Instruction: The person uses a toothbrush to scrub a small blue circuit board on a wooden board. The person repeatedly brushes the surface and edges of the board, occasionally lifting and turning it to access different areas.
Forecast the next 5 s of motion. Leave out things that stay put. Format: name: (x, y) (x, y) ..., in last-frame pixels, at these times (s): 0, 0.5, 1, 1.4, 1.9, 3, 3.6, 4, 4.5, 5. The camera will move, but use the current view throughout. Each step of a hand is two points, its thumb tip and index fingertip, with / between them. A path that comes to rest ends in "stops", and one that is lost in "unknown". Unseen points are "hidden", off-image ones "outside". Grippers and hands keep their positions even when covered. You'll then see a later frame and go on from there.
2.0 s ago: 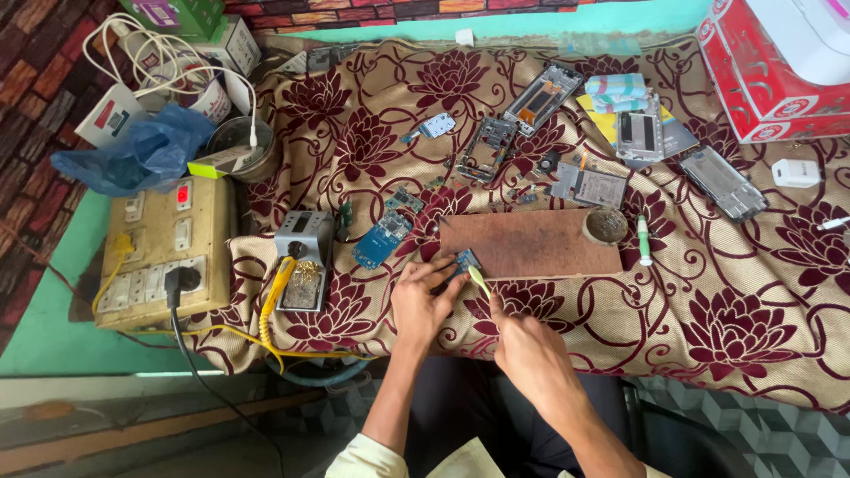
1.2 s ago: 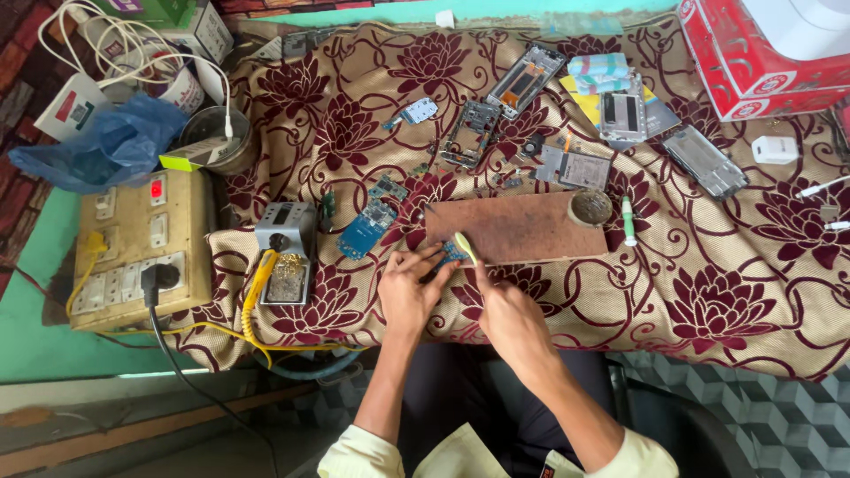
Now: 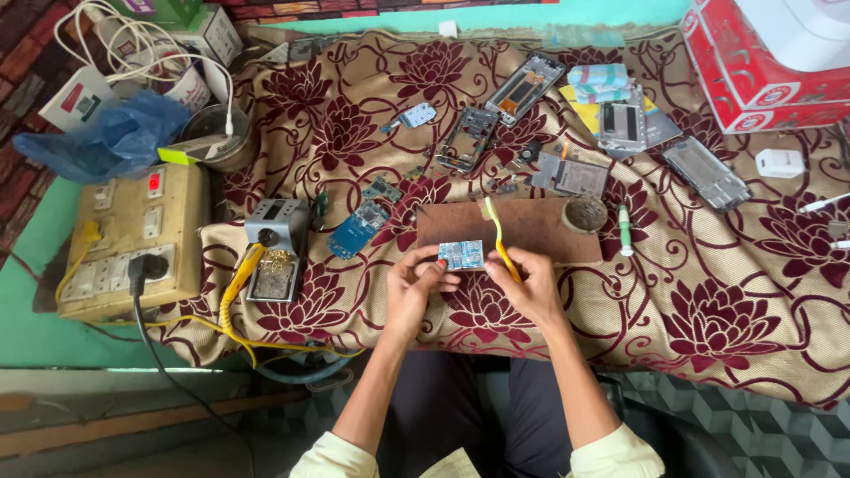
yellow toothbrush: (501, 246) (504, 242) (503, 242) (504, 246) (505, 253) (493, 233) (472, 248) (487, 260) (477, 254) (478, 265)
small blue circuit board: (461, 255) (465, 267) (461, 268) (461, 266) (467, 264) (444, 243) (437, 243) stops
left hand: (439, 263)/(441, 250) (441, 271)/(446, 263) (445, 284)/(449, 249) (447, 284)/(449, 246) (458, 281)/(452, 245) (448, 262)/(445, 242) stops
right hand: (491, 266)/(490, 260) (497, 265)/(488, 253) (487, 285)/(484, 256) (483, 286)/(484, 256) (486, 280)/(486, 258) (499, 255)/(495, 224) (495, 280)/(482, 246) (505, 292)/(490, 266) (499, 282)/(487, 269) (493, 295)/(482, 266)

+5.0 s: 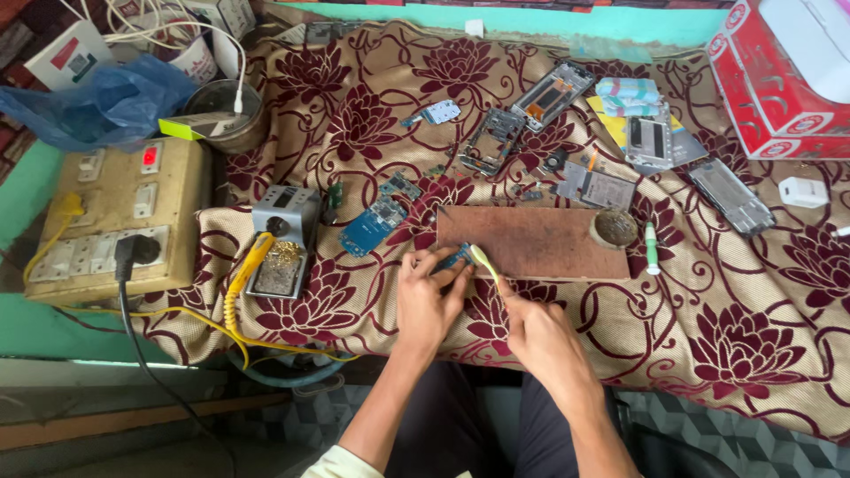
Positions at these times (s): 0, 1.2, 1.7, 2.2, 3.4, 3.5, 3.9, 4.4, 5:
yellow toothbrush: (499, 280) (492, 263) (494, 265) (497, 272) (489, 279) (495, 285) (485, 271) (486, 265) (530, 271)
right hand: (516, 314)/(502, 281) (512, 294)/(495, 261) (511, 290)/(496, 259) (513, 296)/(502, 267) (500, 294)/(489, 269) (503, 302)/(494, 274) (488, 277)/(481, 252) (493, 277)/(491, 265) (539, 255)/(523, 262)

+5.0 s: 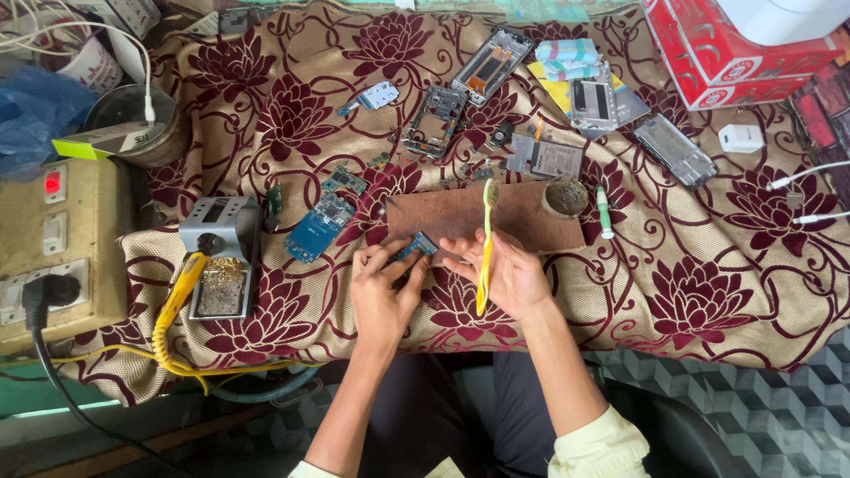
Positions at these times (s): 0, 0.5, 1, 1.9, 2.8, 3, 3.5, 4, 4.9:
yellow toothbrush: (486, 248) (477, 269) (479, 263) (475, 262) (449, 257) (450, 270) (457, 269) stops
right hand: (494, 230)/(478, 240) (476, 260)/(466, 238) (485, 255)/(467, 240) (486, 245)/(473, 242) (451, 263)/(438, 228) (447, 270)/(435, 236) (447, 271)/(436, 242) (456, 276)/(444, 251) (462, 277)/(445, 246)

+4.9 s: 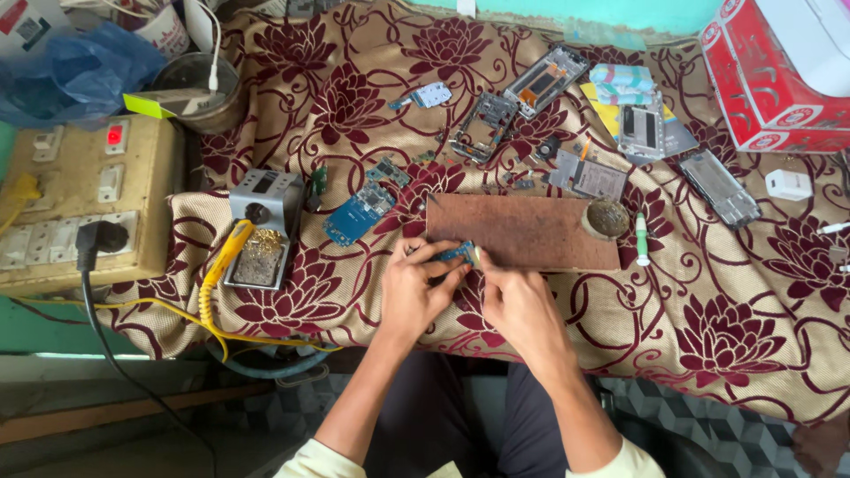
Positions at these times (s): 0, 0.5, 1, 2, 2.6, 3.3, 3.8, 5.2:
yellow toothbrush: (491, 275) (488, 267) (484, 261) (504, 300) (502, 294) (510, 295) (505, 290) (493, 272)
right hand: (495, 283)/(482, 250) (492, 279)/(479, 248) (486, 265)/(474, 234) (492, 278)/(494, 245) (487, 266)/(478, 236) (492, 270)/(481, 240) (492, 267)/(486, 241) (488, 268)/(479, 251)

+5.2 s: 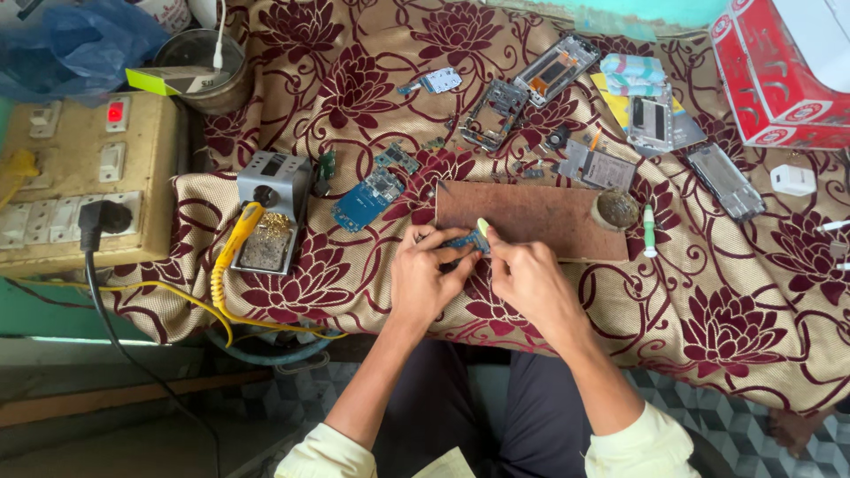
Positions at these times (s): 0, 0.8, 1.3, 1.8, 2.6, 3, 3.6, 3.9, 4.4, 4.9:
yellow toothbrush: (502, 260) (505, 273) (501, 272) (501, 272) (496, 268) (491, 261) (496, 278) (486, 263) (483, 255) (482, 255)
right hand: (498, 257)/(488, 239) (499, 275)/(491, 246) (496, 277)/(490, 250) (496, 275)/(488, 250) (493, 275)/(485, 243) (489, 271)/(478, 238) (497, 289)/(486, 245) (488, 275)/(482, 229) stops

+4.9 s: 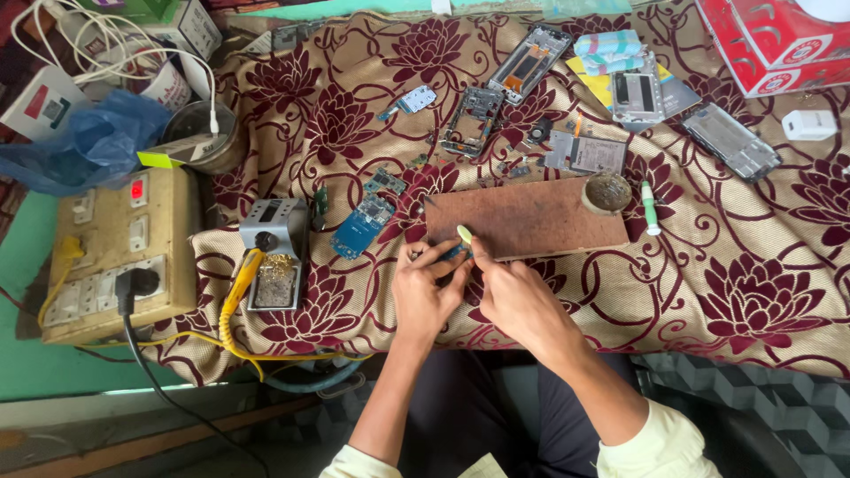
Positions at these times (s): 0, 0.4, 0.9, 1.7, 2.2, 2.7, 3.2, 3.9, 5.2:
yellow toothbrush: (483, 260) (488, 267) (496, 272) (491, 266) (483, 258) (480, 255) (479, 259) (491, 278) (483, 269)
right hand: (490, 286)/(479, 238) (499, 298)/(486, 244) (509, 308)/(494, 249) (499, 302)/(489, 243) (491, 292)/(481, 233) (490, 287)/(476, 229) (492, 289)/(476, 230) (509, 319)/(486, 251) (493, 311)/(483, 247)

